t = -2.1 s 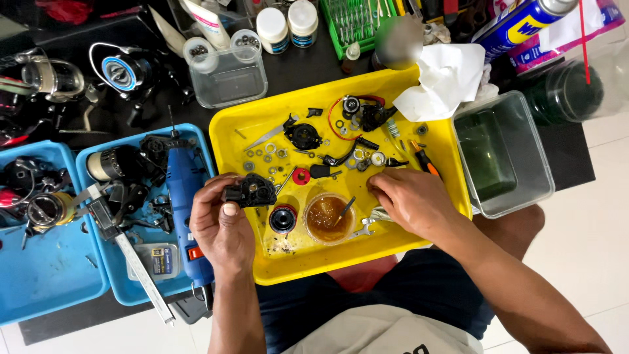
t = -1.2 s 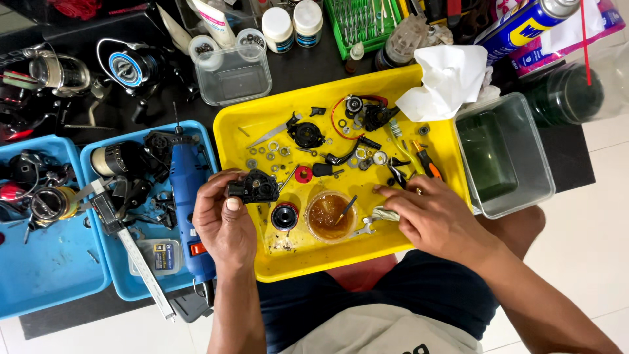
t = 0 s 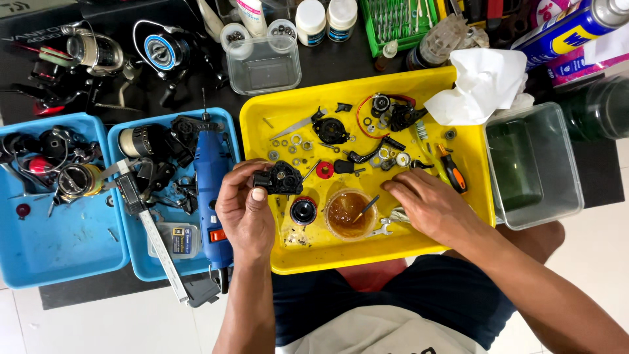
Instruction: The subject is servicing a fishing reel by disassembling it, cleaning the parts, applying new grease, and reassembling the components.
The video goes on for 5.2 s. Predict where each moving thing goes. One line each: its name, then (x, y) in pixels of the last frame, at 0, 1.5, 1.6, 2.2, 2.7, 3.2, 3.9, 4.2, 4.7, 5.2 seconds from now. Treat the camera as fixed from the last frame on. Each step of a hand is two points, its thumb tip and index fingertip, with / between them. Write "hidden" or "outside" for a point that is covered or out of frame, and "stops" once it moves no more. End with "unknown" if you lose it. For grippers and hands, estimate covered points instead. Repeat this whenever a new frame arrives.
right hand: (401, 197)/(386, 190) (434, 194)/(428, 164) (433, 191)/(427, 163) (418, 188)/(414, 161) (416, 194)/(411, 175) (415, 193)/(410, 169) (410, 191)/(408, 163) (409, 192)/(407, 160) (406, 192)/(405, 166) (404, 193)/(401, 173)

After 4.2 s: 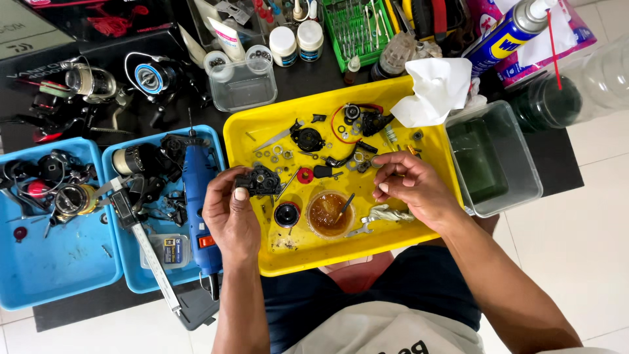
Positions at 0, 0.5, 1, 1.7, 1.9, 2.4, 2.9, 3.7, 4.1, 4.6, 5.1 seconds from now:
black reel body housing: (258, 182) (259, 181) (256, 181) (258, 179) (258, 180) (259, 178) (261, 177) (255, 177) (310, 156) (300, 163) (299, 164)
left hand: (240, 188)/(237, 173) (242, 187)/(237, 172) (242, 186)/(239, 170) (245, 186)/(239, 169) (246, 186)/(239, 170) (246, 188)/(241, 172) (248, 186)/(244, 170) (241, 184)/(242, 167) (302, 164)/(298, 142) (304, 167)/(297, 145) (302, 167)/(296, 146)
right hand: (380, 189)/(376, 159) (378, 189)/(375, 165) (377, 190)/(372, 173) (381, 186)/(378, 162) (378, 189)/(374, 164) (379, 188)/(377, 160) (378, 186)/(377, 162) (378, 167)/(371, 155) (338, 161)/(328, 140) (322, 161)/(294, 145) (319, 160)/(290, 143)

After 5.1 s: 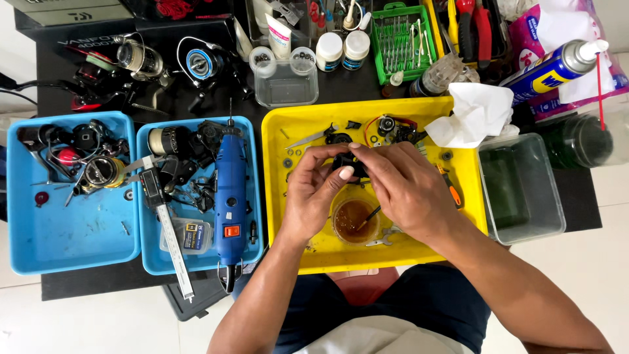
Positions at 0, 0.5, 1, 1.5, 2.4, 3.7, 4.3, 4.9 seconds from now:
black reel body housing: (349, 165) (355, 167) (356, 166) (358, 169) (343, 174) (363, 183) (367, 189) (357, 173)
small metal bearing: hidden hidden (363, 168) (367, 172) hidden (376, 183) (372, 178) (369, 174)
left hand: (348, 169)/(344, 148) (345, 170)/(345, 150) (344, 172)/(344, 152) (344, 173)/(343, 155) (349, 178)/(347, 154) (367, 210)/(349, 157) (366, 214)/(362, 171) (344, 189)/(341, 156)
right hand: (370, 164)/(350, 144) (378, 166)/(376, 140) (368, 196)/(369, 173) (396, 183)/(390, 156) (363, 181)/(361, 163) (390, 189)/(385, 167) (393, 207)/(393, 180) (398, 195)/(402, 180)

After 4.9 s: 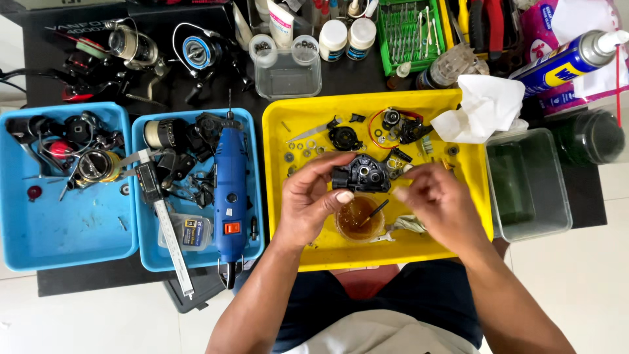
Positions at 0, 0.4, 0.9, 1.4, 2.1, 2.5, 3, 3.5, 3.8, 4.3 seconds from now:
black reel body housing: (362, 175) (364, 173) (363, 167) (366, 167) (370, 174) stops
thin grease brush: (374, 211) (377, 217) (385, 216) (391, 215) (418, 212) (442, 198) (429, 181) (427, 179) (428, 183) (419, 193)
left hand: (348, 191)/(346, 157) (353, 190)/(349, 156) (355, 184)/(350, 151) (359, 184)/(354, 151) (362, 191)/(358, 156) (365, 195)/(362, 162) stops
right hand: (403, 195)/(406, 180) (382, 213)/(376, 204) (393, 213)/(387, 210) (408, 219)/(397, 218) (409, 211)/(406, 206) (438, 198)/(445, 196) (451, 181)/(453, 175) (449, 177)/(450, 174) (444, 190)/(449, 180) (428, 199)/(435, 189)

